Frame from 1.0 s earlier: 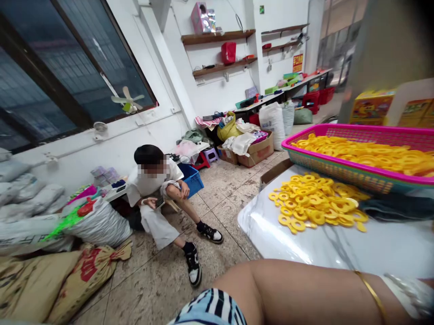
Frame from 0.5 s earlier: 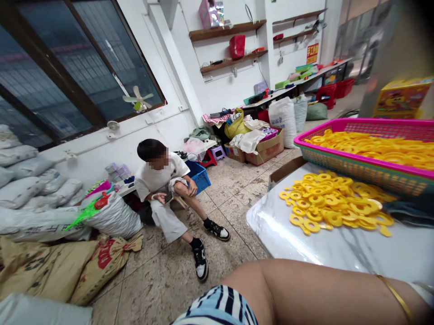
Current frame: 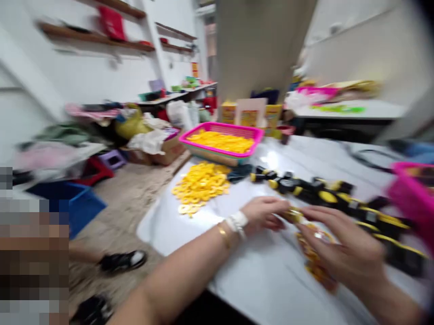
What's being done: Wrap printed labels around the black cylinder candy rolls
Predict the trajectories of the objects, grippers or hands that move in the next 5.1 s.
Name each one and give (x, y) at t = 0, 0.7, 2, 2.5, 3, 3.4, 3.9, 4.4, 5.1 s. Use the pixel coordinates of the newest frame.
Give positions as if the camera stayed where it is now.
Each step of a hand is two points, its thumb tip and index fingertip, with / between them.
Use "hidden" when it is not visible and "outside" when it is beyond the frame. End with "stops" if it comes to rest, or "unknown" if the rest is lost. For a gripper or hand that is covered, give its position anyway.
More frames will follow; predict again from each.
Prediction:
black candy roll with yellow cap and printed label: (293, 215) (297, 219) (303, 222) (309, 217) (310, 219) outside hidden hidden hidden
yellow printed label: hidden hidden hidden hidden hidden hidden hidden (332, 253) (301, 206)
left hand: (303, 211)/(299, 216) (306, 214)/(299, 214) (302, 206)/(301, 223) (311, 206)/(304, 218) (290, 194)/(286, 203) (288, 205)/(286, 209) (291, 211)/(291, 216) (313, 219)/(304, 225) (290, 198)/(287, 207)

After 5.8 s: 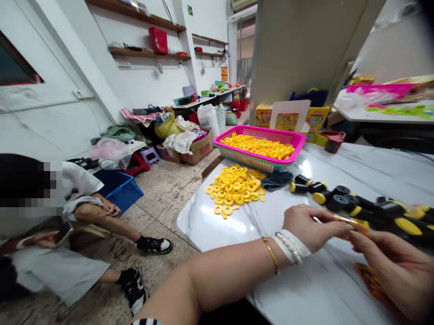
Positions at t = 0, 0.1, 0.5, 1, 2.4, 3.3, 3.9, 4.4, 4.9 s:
yellow printed label: (347, 220) (351, 222) (329, 217) (328, 216) (326, 210) (336, 213) (336, 214) (337, 217) (335, 222)
black candy roll with yellow cap: hidden hidden hidden (353, 222) (352, 217) (354, 219) (358, 224) (358, 226) (342, 224)
left hand: (355, 227)/(343, 223) (355, 228)/(344, 224) (329, 211)/(322, 215) (330, 211)/(326, 212) (321, 206)/(323, 207) (338, 208)/(334, 213) (359, 227)/(344, 211) (364, 234)/(349, 221) (360, 232)/(347, 223)

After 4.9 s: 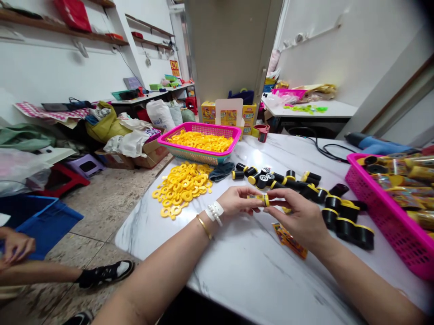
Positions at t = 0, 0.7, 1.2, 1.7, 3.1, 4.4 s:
left hand: (268, 203)/(265, 197) (272, 206)/(263, 202) (271, 211)/(268, 200) (265, 196)/(264, 207) (270, 199)/(264, 193) (265, 193)/(255, 198)
right hand: (267, 206)/(266, 196) (262, 208)/(264, 206) (263, 206)/(265, 207) (270, 207)/(270, 201) (267, 199)/(264, 198) (264, 202)/(262, 194)

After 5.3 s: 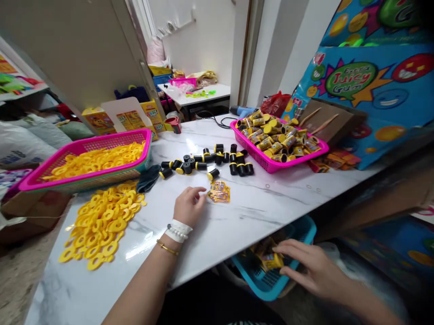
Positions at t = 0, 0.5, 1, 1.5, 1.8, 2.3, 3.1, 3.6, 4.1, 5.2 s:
yellow printed label: hidden (215, 194) (213, 195) (199, 189) (205, 183) (201, 186) (199, 186) (199, 186) (202, 179) (211, 202)
left hand: (206, 195)/(207, 192) (203, 198)/(208, 191) (203, 191)/(206, 192) (198, 187)/(198, 197) (189, 182)/(194, 190) (194, 184)/(195, 187) (195, 186)/(195, 188) (193, 186)/(196, 190) (190, 183)/(188, 189) (190, 184)/(190, 191)
right hand: (291, 270)/(282, 259) (218, 191)/(219, 194) (220, 191)/(217, 193) (194, 188)/(202, 191) (202, 177)/(207, 188) (203, 182)/(208, 191) (201, 183)/(204, 191) (202, 183)/(205, 192) (206, 176)/(204, 183) (207, 198)/(209, 200)

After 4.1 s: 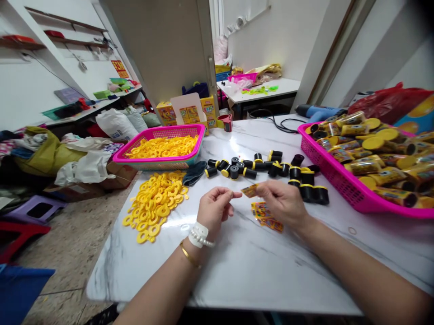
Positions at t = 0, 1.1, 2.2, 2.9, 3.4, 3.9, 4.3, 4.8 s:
yellow printed label: (251, 190) (255, 220) (249, 196) (230, 192) (232, 194) (233, 194) (238, 194) (237, 203)
black candy roll with yellow cap: (262, 186) (262, 186) (262, 186) (261, 189) (264, 182) (247, 193) (249, 196) (246, 204)
left hand: (236, 192)/(232, 197) (235, 191)/(232, 198) (238, 194)/(241, 200) (230, 186)/(227, 194) (229, 192)/(231, 193) (229, 192)/(229, 192) (234, 190)/(233, 193) (249, 197)/(244, 194)
right hand: (258, 188)/(252, 196) (250, 212)/(252, 216) (250, 190)/(249, 202) (255, 195)/(248, 188) (263, 184)/(260, 172) (248, 197)/(249, 188) (248, 203)/(249, 191) (255, 205)/(240, 194)

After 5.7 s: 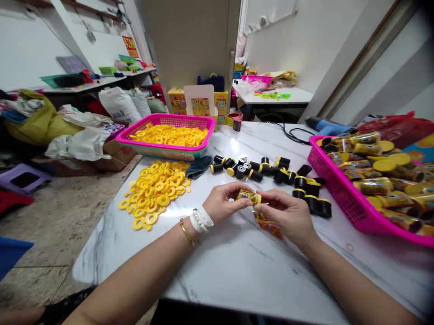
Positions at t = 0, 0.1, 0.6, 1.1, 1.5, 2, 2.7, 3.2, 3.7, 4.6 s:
yellow printed label: (247, 196) (245, 195) (244, 196) (253, 203) (250, 209) (250, 212) outside hidden hidden hidden
black candy roll with yellow cap: (252, 198) (249, 196) (249, 198) (256, 205) (253, 210) (252, 213) outside hidden hidden hidden
yellow printed label: hidden hidden hidden hidden hidden hidden hidden (260, 211) (248, 196) (256, 201)
black candy roll with yellow cap: (298, 194) (298, 194) (298, 194) (298, 194) (298, 194) (298, 194) (298, 194) (299, 183) (280, 185) (263, 189)
left hand: (256, 204)/(255, 193) (255, 201)/(253, 188) (253, 202)/(251, 199) (251, 193)/(253, 206) (253, 195)/(253, 210) (254, 193)/(254, 215) (260, 201)/(251, 207) (256, 209)/(258, 204) (246, 197)/(246, 197) (259, 199)/(251, 206)
right hand: (255, 206)/(256, 196) (256, 207)/(257, 195) (254, 202)/(252, 199) (261, 205)/(257, 197) (258, 211)/(254, 202) (259, 215)/(257, 212) outside (291, 193)/(293, 189) (275, 190)/(278, 183) (262, 199)/(258, 191)

